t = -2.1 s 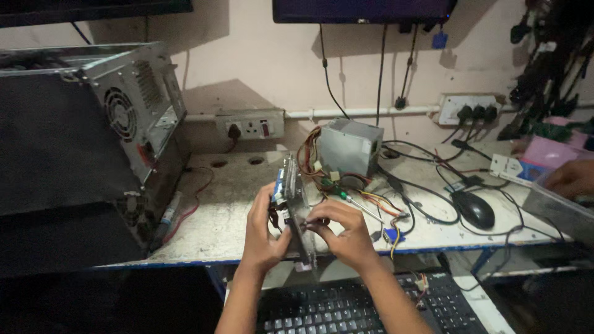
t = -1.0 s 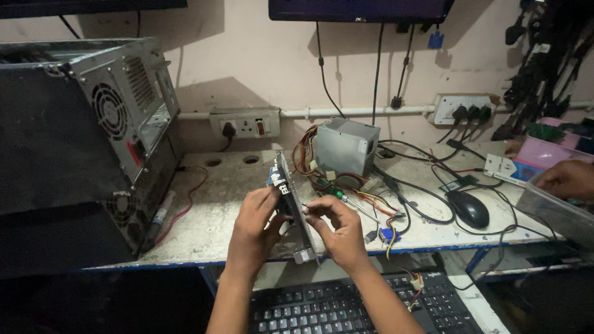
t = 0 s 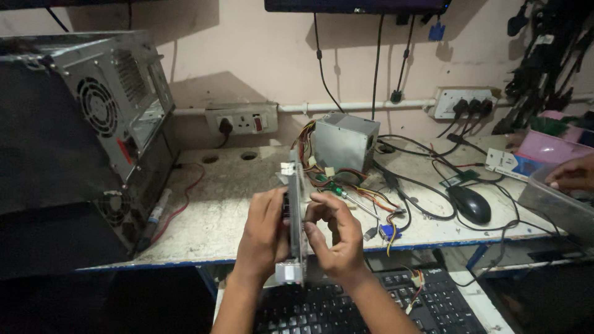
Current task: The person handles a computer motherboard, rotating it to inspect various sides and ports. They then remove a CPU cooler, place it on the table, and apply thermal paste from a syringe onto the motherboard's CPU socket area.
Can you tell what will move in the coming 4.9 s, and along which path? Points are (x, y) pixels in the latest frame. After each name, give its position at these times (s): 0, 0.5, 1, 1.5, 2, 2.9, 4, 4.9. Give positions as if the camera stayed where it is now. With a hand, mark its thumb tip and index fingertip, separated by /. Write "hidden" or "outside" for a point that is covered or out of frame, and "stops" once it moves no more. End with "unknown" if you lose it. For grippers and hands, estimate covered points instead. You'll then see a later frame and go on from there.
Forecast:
black computer motherboard: (296, 218) (291, 215) (295, 214) (297, 212) (308, 211) (290, 219) (287, 231) (292, 235)
left hand: (283, 220)/(285, 188) (278, 227)/(285, 187) (284, 222)/(285, 186) (288, 221)/(285, 183) (293, 214)/(287, 180) (295, 214)/(294, 186) (277, 216)/(291, 213) (284, 222)/(295, 218)
right hand: (308, 226)/(314, 195) (311, 222)/(310, 219) (306, 223)/(308, 221) (304, 219)/(309, 221) (315, 209)/(314, 209) (303, 216)/(307, 212) (291, 220)/(293, 212) (303, 213)/(300, 204)

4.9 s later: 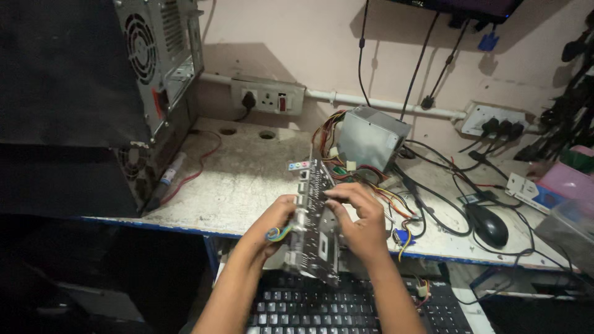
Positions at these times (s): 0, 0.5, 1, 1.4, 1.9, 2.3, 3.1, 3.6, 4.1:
left hand: (306, 209)/(318, 206) (303, 197)/(318, 209) (306, 202)/(318, 206) (305, 200)/(317, 210) (306, 198)/(318, 207) (310, 200)/(322, 205) (308, 204)/(317, 209) (305, 210)/(313, 211) (311, 209)/(318, 213)
right hand: (330, 203)/(329, 193) (335, 203)/(341, 196) (333, 206)/(346, 193) (332, 208)/(344, 193) (334, 207)/(344, 193) (330, 209)/(339, 194) (325, 205)/(334, 196) (327, 207)/(326, 199) (326, 206)/(336, 199)

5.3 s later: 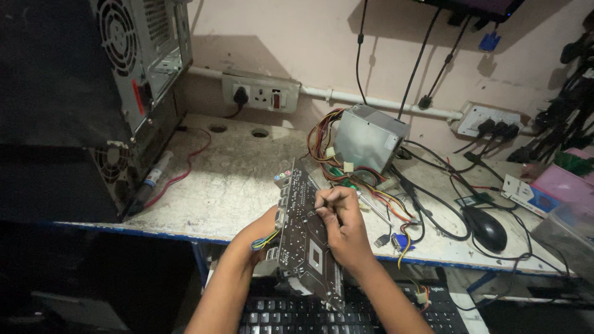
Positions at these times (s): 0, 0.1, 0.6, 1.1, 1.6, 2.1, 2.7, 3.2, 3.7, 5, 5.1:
black computer motherboard: (305, 236) (307, 237) (310, 231) (318, 244) (317, 232) (310, 216) (317, 225) (315, 226) (304, 227) (299, 232) (299, 231)
left hand: (307, 210)/(313, 216) (306, 212)/(313, 215) (312, 207)/(320, 204) (301, 208)/(311, 207) (311, 210)/(321, 205) (296, 191)/(302, 179) (306, 200)/(314, 184) (310, 200)/(317, 199) (255, 166)/(257, 161) (282, 196)/(286, 160) (280, 194)/(286, 161)
right hand: (321, 209)/(329, 200) (320, 210)/(330, 202) (334, 208)/(343, 205) (338, 201)/(343, 199) (334, 189)/(333, 176) (326, 202)/(330, 170) (331, 202)/(335, 183) (329, 203)/(336, 193) (320, 204)/(330, 197) (319, 205)/(325, 200) (321, 205)/(325, 200)

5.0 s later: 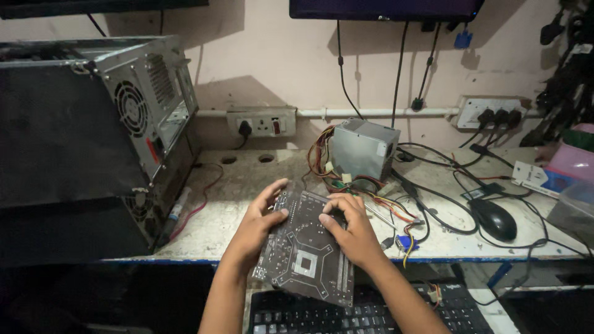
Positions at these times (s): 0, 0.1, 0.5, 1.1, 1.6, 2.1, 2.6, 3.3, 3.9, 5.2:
black computer motherboard: (307, 246) (307, 245) (308, 243) (302, 213) (315, 208) (309, 205) (284, 222) (274, 221) (315, 207) (304, 214)
left hand: (286, 215)/(287, 182) (284, 213)/(287, 183) (282, 212)/(286, 182) (257, 200)/(249, 170) (305, 209)/(302, 199) (309, 214)/(306, 206) (273, 217)/(280, 210) (299, 224)/(301, 222) (224, 193)/(247, 173) (292, 230)/(296, 223)
right hand: (323, 218)/(327, 213) (324, 218)/(328, 213) (353, 198)/(347, 190) (359, 206)/(335, 208) (346, 221)/(343, 194) (328, 234)/(339, 198) (286, 274)/(298, 226) (278, 274)/(284, 225) (315, 246)/(331, 211) (293, 271)/(316, 231)

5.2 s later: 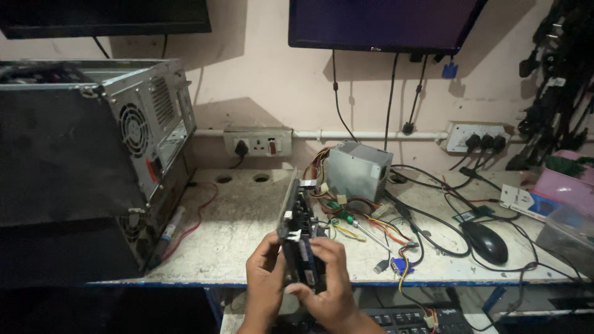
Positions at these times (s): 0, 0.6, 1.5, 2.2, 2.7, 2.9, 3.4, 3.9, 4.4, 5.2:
black computer motherboard: (300, 232) (337, 234) (327, 237) (323, 239) (324, 240) (324, 239) (326, 240) (326, 237) (324, 241) (332, 239)
left hand: (287, 248)/(291, 241) (338, 256)/(329, 238) (308, 238)/(304, 226) (305, 231)/(301, 222) (310, 230)/(305, 221) (307, 228)/(304, 219) (309, 231)/(306, 221) (310, 230)/(304, 219) (308, 231)/(304, 217) (313, 234)/(308, 221)
right hand: (288, 291)/(312, 249) (388, 242)/(365, 227) (363, 240)/(349, 237) (354, 241)/(344, 240) (349, 245)/(341, 242) (350, 244)/(343, 240) (342, 234)/(332, 221) (342, 246)/(332, 220) (339, 247)/(327, 221) (346, 245)/(344, 213)

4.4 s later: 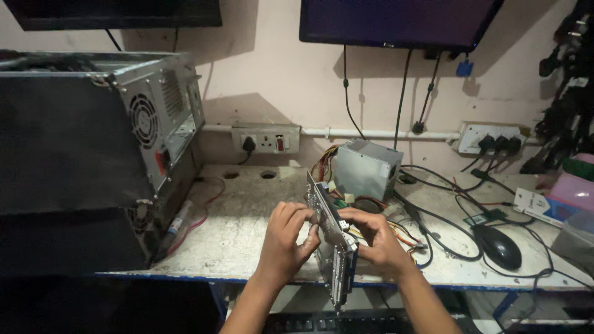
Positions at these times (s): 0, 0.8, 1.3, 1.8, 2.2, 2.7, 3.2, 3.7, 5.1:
black computer motherboard: (331, 241) (339, 240) (335, 242) (334, 247) (331, 241) (330, 244) (329, 245) (328, 244) (324, 252)
left hand: (316, 230)/(313, 216) (321, 234)/(317, 220) (323, 233)/(318, 222) (321, 233)/(315, 222) (318, 232)/(313, 225) (315, 234)/(309, 224) (313, 234)/(307, 224) (309, 234)/(305, 225) (306, 240)/(294, 201)
right hand: (347, 248)/(335, 222) (353, 247)/(352, 214) (342, 253)/(339, 220) (354, 248)/(343, 215) (341, 249)/(332, 223) (334, 254)/(331, 225) (357, 255)/(334, 221) (351, 255)/(331, 226) (329, 267)/(323, 231)

